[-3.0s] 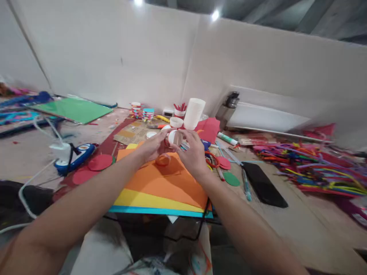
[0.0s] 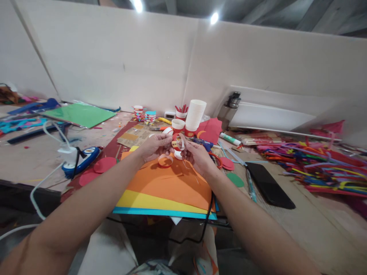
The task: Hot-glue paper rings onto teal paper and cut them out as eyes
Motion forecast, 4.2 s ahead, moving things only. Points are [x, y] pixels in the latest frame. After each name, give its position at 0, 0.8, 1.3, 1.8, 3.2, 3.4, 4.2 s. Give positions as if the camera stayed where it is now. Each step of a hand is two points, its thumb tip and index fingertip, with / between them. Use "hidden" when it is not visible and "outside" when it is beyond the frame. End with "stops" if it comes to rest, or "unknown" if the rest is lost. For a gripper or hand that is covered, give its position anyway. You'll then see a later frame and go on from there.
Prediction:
red and white paper ring: [178, 142] [178, 142] [159, 136] [153, 131] [153, 132] stops
left hand: [175, 138]/[174, 141] [176, 138]/[173, 139] [165, 133]/[166, 134] [157, 130]/[159, 130] [156, 131]/[155, 130] [157, 130]/[154, 131] [161, 138]/[159, 136]
right hand: [184, 142]/[181, 145] [184, 140]/[182, 143] [181, 160]/[181, 157] [182, 187]/[183, 184] [160, 173]/[158, 166] [161, 165]/[162, 150] [173, 151]/[174, 147]

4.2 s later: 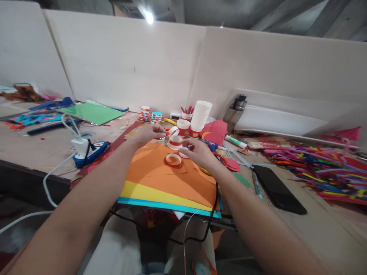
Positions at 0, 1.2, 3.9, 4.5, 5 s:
red and white paper ring: [160, 131] [162, 151] [157, 146] hidden hidden
white paper cup bottom: [183, 153] [182, 157] [163, 149] [169, 137] [170, 136]
left hand: [167, 136]/[165, 134] [159, 160]/[169, 148] [157, 158]/[162, 149] [169, 130]/[173, 129] [169, 129]/[174, 130]
right hand: [179, 149]/[179, 145] [171, 166]/[172, 149] [160, 154]/[159, 146] [168, 143]/[168, 130] [168, 142]/[170, 128]

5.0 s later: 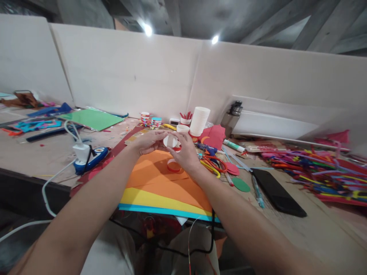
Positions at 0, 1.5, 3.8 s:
white paper cup bottom: [170, 141] [177, 161] hidden
left hand: [169, 134]/[174, 135] [164, 134]/[169, 135] [184, 141]/[175, 149]
right hand: [168, 147]/[170, 133] [174, 165]/[175, 158] unknown

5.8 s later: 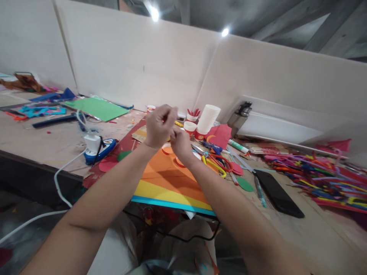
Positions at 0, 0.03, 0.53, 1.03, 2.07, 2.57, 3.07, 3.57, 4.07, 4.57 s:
yellow paper circle: [169, 134] [169, 134] [182, 134] [180, 134] hidden hidden hidden hidden hidden hidden
left hand: [179, 108]/[173, 122] [173, 103]/[170, 117] [188, 133]/[184, 134] [184, 132]/[179, 134] [209, 173]/[202, 173] [215, 172]/[204, 174] [184, 112]/[182, 126] [169, 139]/[164, 142] [168, 146]/[164, 148] [177, 150]/[166, 149]
right hand: [174, 128]/[172, 137] [174, 128]/[172, 137] [189, 130]/[185, 137] [184, 132]/[183, 138] [167, 141]/[165, 142] [137, 145]/[132, 147] unknown

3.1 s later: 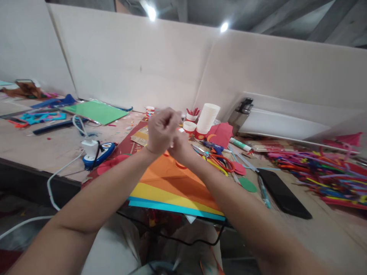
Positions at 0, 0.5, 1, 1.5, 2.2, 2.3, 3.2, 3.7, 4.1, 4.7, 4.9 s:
red and white paper ring: [168, 153] [168, 153] [168, 153] [168, 153] [168, 153] [168, 153] [168, 153] [168, 153] [167, 153] [168, 146] [170, 142]
green paper circle: [248, 185] [248, 185] [248, 185] [248, 185] [248, 185] [248, 185] [247, 184] [257, 182] [250, 183] stops
red paper circle: [238, 168] [238, 168] [238, 168] [238, 168] [238, 168] [238, 168] [238, 168] [238, 168] [238, 168] [238, 166] [244, 160]
left hand: [180, 113]/[178, 128] [168, 140]/[163, 143] [168, 148]/[164, 150] [176, 151]/[165, 151] [171, 151]/[164, 152] [173, 152]/[164, 152] [170, 146]/[163, 150] [169, 153]/[163, 151] [167, 150]/[162, 151] [172, 144]/[169, 141] [176, 139]/[172, 138]

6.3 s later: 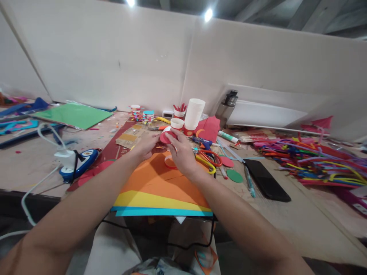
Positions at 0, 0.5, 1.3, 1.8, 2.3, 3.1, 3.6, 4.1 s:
red and white paper ring: [163, 142] [165, 142] [169, 141] [170, 142] [171, 144] stops
left hand: [169, 137]/[168, 138] [164, 132]/[170, 132] [165, 132]/[173, 133] [172, 141]/[176, 134] [175, 147]/[176, 137] [174, 148]/[175, 139] [172, 148]/[174, 142] [173, 147]/[174, 143]
right hand: [168, 143]/[161, 134] [168, 143]/[163, 133] [168, 144]/[169, 131] [174, 142]/[177, 130] [174, 145]/[176, 133] [176, 144]/[175, 135] [176, 142]/[176, 137] [176, 140]/[176, 138]

